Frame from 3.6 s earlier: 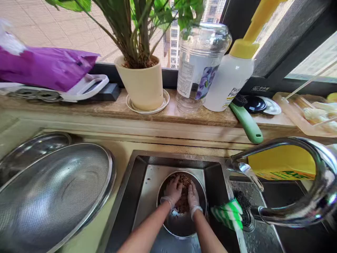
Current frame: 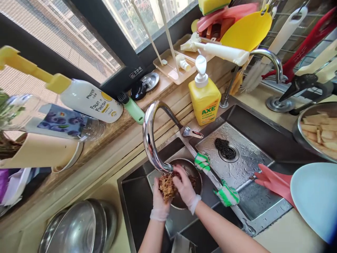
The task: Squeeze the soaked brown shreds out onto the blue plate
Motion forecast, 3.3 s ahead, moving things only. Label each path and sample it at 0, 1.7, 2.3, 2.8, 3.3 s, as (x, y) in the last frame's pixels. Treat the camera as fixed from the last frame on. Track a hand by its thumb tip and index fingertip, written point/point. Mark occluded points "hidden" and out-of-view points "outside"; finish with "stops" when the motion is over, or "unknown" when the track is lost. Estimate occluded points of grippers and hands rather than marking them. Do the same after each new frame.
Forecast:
first handful of brown shreds: (167, 186) outside (334, 197) (319, 189) (319, 189)
steel cleaver: (183, 245) (183, 245) (183, 245) (183, 245) outside
left hand: (159, 178)/(166, 174) outside outside outside outside
right hand: (173, 179)/(171, 171) outside outside unknown

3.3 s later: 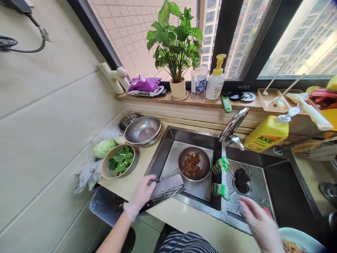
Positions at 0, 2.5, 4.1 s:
left hand: (157, 186)/(159, 182) (181, 175)/(183, 171) (186, 155)/(192, 162)

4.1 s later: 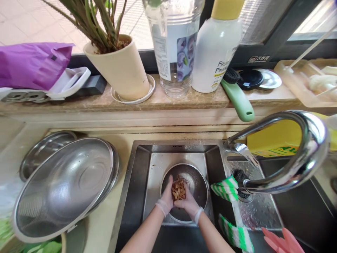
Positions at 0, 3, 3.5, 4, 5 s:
second handful of brown shreds: (179, 190) (170, 199) (207, 251) outside outside

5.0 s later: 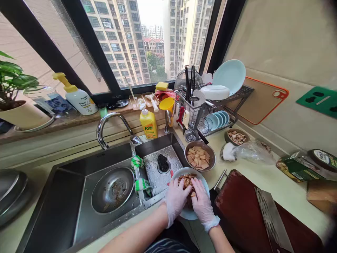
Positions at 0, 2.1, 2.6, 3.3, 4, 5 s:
small clump of brown shred scraps: (117, 191) (110, 180) (123, 191) (116, 195) hidden hidden
perforated steel colander: (113, 190) (72, 191) (75, 191) (74, 183) (69, 185) (86, 193)
left hand: (188, 196)/(192, 187) (37, 217)/(47, 203) (38, 217)/(47, 200) (41, 215)/(47, 200) (42, 213)/(51, 197) unknown
right hand: (195, 194)/(191, 180) (56, 215)/(56, 212) (79, 194)/(78, 182) (67, 205)/(75, 187) (44, 229)/(55, 219) (80, 208)/(90, 213)

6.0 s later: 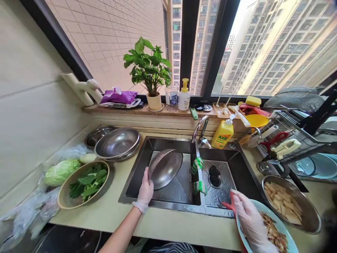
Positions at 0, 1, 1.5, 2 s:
perforated steel colander: (165, 168) (143, 147) (128, 133) (114, 138)
left hand: (151, 179)/(148, 167) (136, 188)/(139, 172) (137, 194)/(142, 184) (146, 198)/(150, 194)

